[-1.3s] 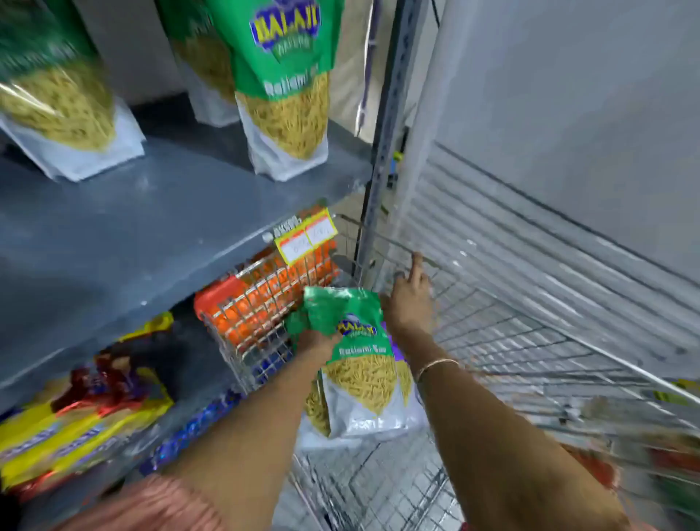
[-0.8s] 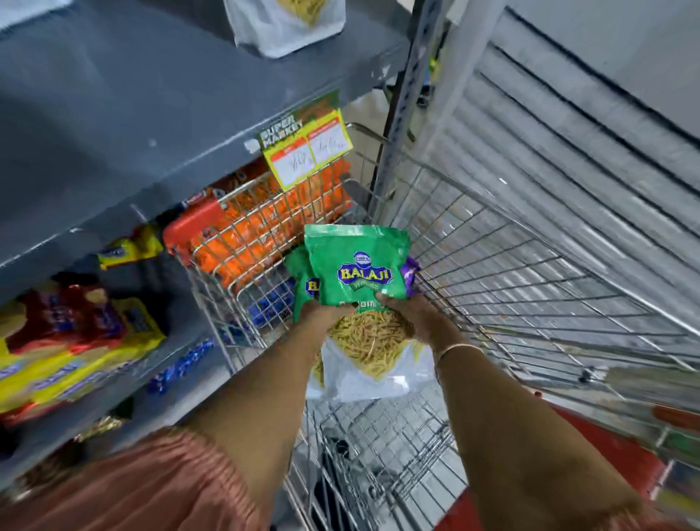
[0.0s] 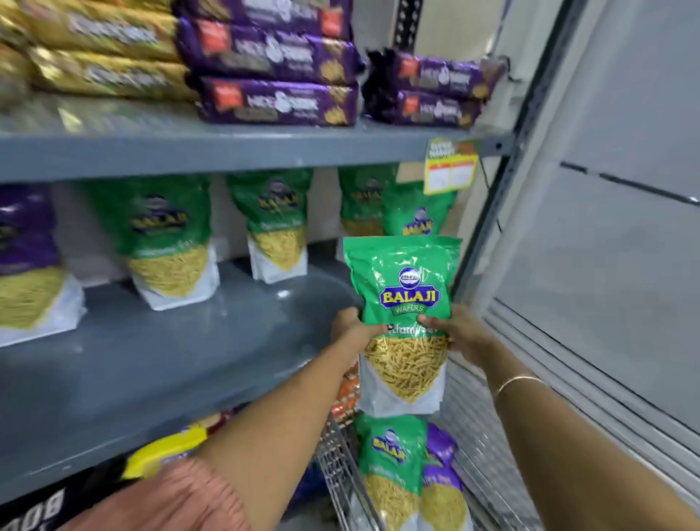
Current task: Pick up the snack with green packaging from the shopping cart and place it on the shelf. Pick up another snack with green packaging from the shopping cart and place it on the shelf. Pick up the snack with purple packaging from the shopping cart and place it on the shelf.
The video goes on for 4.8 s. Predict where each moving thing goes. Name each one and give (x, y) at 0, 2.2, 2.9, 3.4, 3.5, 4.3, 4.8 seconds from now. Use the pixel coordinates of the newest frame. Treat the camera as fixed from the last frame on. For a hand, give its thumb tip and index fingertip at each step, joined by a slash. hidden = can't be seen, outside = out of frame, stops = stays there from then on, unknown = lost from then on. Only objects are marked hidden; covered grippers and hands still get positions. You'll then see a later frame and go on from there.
green Balaji Ratlami Sev pouch: (404, 323) (304, 257) stops
green Balaji Ratlami Sev pouch: (389, 469) (418, 422) (206, 303) (170, 280) (163, 281) hidden hidden
purple Balaji Aloo Sev pouch: (441, 482) (441, 482) hidden hidden hidden (426, 476) (426, 487)
left hand: (385, 326)/(365, 316) (405, 430)/(388, 418) (190, 319)/(188, 298) (156, 291)/(115, 284) (143, 288)/(88, 285) (412, 458)/(401, 464) (425, 494)/(415, 490)
right hand: (409, 319)/(408, 307) (429, 427)/(430, 413) (233, 308)/(239, 293) (190, 295)/(206, 270) (200, 308)/(220, 279) (442, 469)/(447, 467) (434, 487)/(438, 483)

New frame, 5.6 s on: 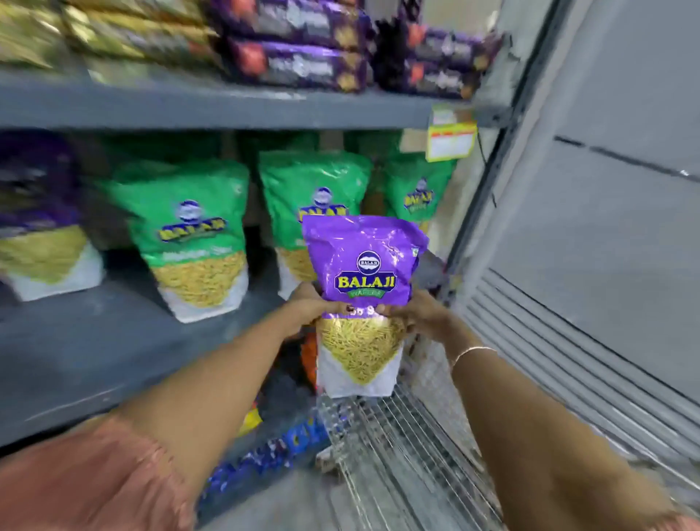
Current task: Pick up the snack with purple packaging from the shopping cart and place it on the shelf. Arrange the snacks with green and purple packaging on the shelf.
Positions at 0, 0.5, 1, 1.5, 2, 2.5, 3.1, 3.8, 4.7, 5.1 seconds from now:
green Balaji Ratlami Sev pouch: (312, 203) (312, 203) (312, 203) (312, 203) (312, 203) (312, 203) (314, 224) (332, 216) (336, 203) (331, 208)
green Balaji Ratlami Sev pouch: (191, 239) (191, 239) (191, 239) (191, 239) (199, 242) (207, 253) (188, 265) (188, 265) (203, 253) (195, 251)
purple Balaji Aloo Sev pouch: (363, 303) (110, 280) (83, 284) (64, 287) (16, 304) stops
left hand: (343, 310)/(337, 299) (44, 293)/(50, 269) (43, 373)/(27, 335) (23, 362)/outside (194, 306)/(163, 289) (210, 314)/(171, 296) (310, 279)/(279, 268) (329, 276)/(303, 271) (228, 312)/(170, 299) (224, 304)/(171, 305)
right hand: (369, 313)/(367, 295) (115, 294)/(113, 272) (78, 362)/(99, 315) (75, 365)/(103, 327) (214, 297)/(238, 270) (220, 305)/(244, 279) (328, 281)/(334, 262) (374, 143)/(368, 145) (195, 167)/(194, 167) (240, 142)/(255, 162)

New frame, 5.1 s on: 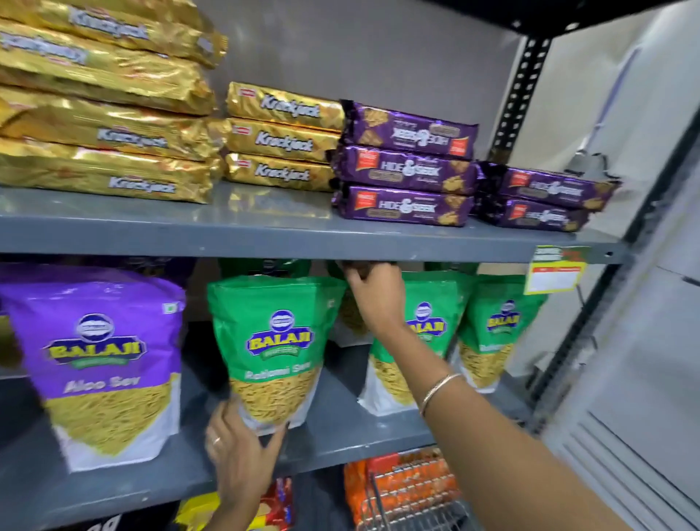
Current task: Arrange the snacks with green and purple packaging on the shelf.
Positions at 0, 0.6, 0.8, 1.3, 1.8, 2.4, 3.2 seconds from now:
green Balaji Ratlami Sev pouch: (421, 337) (411, 340) (406, 337) (417, 336) stops
purple Balaji Aloo Sev pouch: (101, 365) (101, 365) (101, 365) (101, 365) (142, 353) (107, 356) (107, 356)
left hand: (291, 414)/(242, 402) (395, 402)/(366, 379) (393, 402)/(363, 379) (311, 447)/(299, 413) (118, 447)/(89, 428) (196, 448)/(182, 430) (267, 425)/(246, 395)
right hand: (343, 264)/(352, 280) (410, 396)/(422, 376) (407, 398)/(418, 374) (336, 409)/(354, 404) (148, 454)/(178, 406) (273, 412)/(293, 418) (289, 422)/(316, 396)

